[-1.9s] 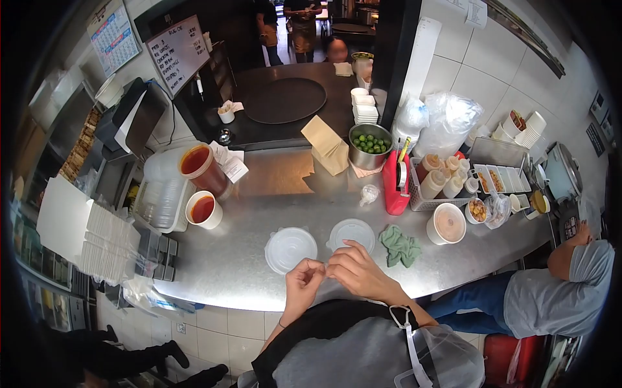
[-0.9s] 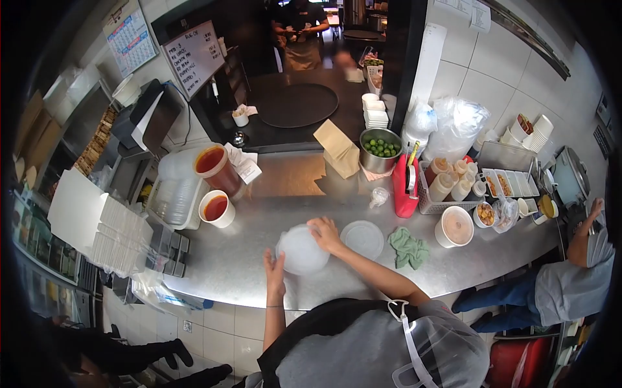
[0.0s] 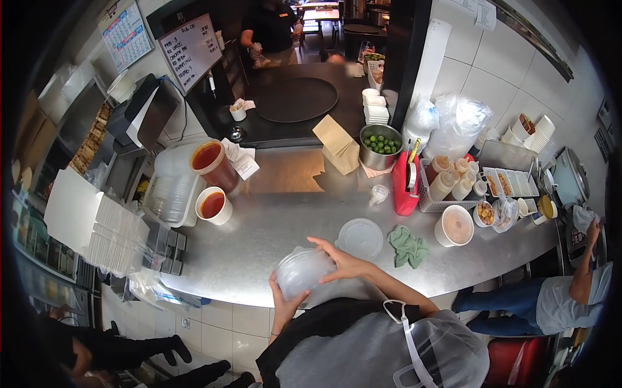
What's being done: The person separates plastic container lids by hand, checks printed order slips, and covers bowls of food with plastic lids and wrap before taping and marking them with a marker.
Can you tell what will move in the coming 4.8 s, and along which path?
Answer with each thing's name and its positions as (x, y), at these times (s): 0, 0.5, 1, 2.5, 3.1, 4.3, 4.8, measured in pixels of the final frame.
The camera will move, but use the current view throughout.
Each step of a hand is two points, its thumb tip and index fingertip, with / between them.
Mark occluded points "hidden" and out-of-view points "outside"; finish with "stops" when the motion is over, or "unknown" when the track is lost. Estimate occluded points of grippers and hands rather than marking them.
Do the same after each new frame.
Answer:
stack of clear plastic lids: (304, 273) (304, 260) (295, 248) stops
clear round plastic lid: (361, 240) (361, 240) (360, 240) (326, 280) (327, 286) (313, 281) (295, 248)
left hand: (309, 292)/(280, 272) (300, 272)/(280, 259) (287, 258)/(263, 254) (317, 264)/(320, 258) (326, 275)/(332, 273) (281, 272)/(285, 267) (285, 258)/(275, 250)
right hand: (320, 284)/(310, 245) (325, 262)/(325, 231) (355, 263)/(355, 254) (332, 258)/(327, 252) (335, 278)/(334, 272) (323, 258)/(319, 248) (301, 236)/(301, 222)

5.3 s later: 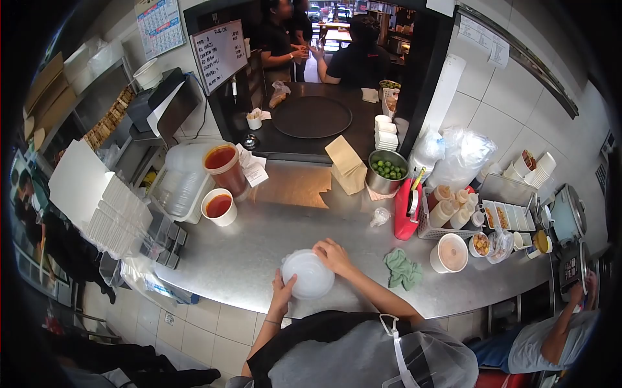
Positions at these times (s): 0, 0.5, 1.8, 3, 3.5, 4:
stack of clear plastic lids: (307, 275) (315, 289) (311, 271) hidden hidden hidden
left hand: (295, 275)/(280, 270) (306, 292)/(295, 281) (307, 289)/(287, 261) (183, 159)/(174, 151) (195, 141)/(186, 138) unknown
right hand: (315, 252)/(315, 247) (324, 283)/(320, 268) (326, 281)/(331, 248) (307, 273)/(311, 258) (309, 274)/(313, 260) unknown

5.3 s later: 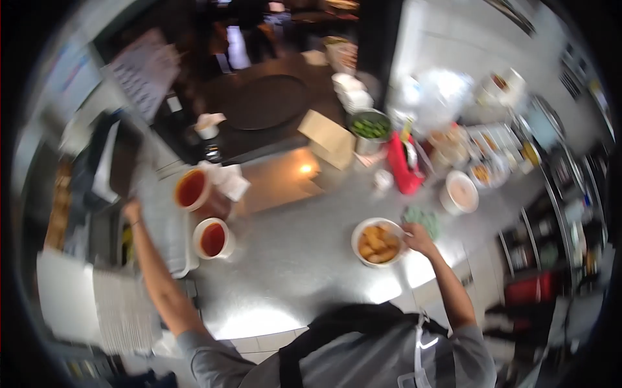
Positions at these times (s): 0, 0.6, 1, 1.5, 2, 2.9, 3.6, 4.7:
white bowl of fried food pieces: (378, 242) (358, 250) stops
clear plastic bowl lid: hidden hidden hidden hidden hidden hidden (189, 221) (365, 249)
left hand: (136, 198)/(133, 203) (126, 195)/(119, 191) (126, 189)/(119, 186) (125, 187)/(117, 184) (126, 186)/(117, 184) (115, 197)/(117, 184) (194, 240)/(196, 227) (350, 226)/(350, 226)
right hand: (405, 238)/(399, 232) (411, 258)/(412, 253) (412, 258)/(412, 253) (412, 257)/(412, 252) (412, 257)/(412, 253) (412, 257)/(412, 254) (413, 256)/(412, 250) (373, 226)/(368, 224)

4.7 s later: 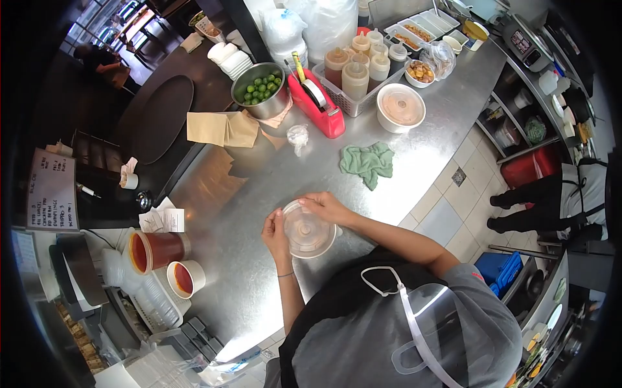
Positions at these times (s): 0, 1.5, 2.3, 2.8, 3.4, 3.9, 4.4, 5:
white bowl of fried food pieces: (309, 230) (309, 230) (309, 230) (328, 209) (318, 215) (294, 255) (242, 249) (242, 249)
clear plastic bowl lid: (308, 226) (335, 210) (335, 210) (328, 208) (318, 215) (294, 255) (240, 250) (240, 250)
lidded white bowl of pale food: (400, 108) (400, 108) (400, 108) (400, 108) (400, 108) (400, 108) (387, 146) (333, 192)
left hand: (278, 213)/(281, 210) (336, 113)/(338, 116) (335, 114)/(334, 114) (298, 200)/(292, 198) (286, 204)/(278, 199) (320, 230)/(298, 213) (315, 236)/(297, 208) (304, 189)/(306, 178)
right hand: (301, 202)/(298, 199) (408, 203)/(412, 203) (398, 217)/(392, 217) (357, 211)/(354, 214) (348, 217)/(342, 215) (412, 111)/(427, 103) (408, 133)/(401, 128) (338, 101)/(335, 96)

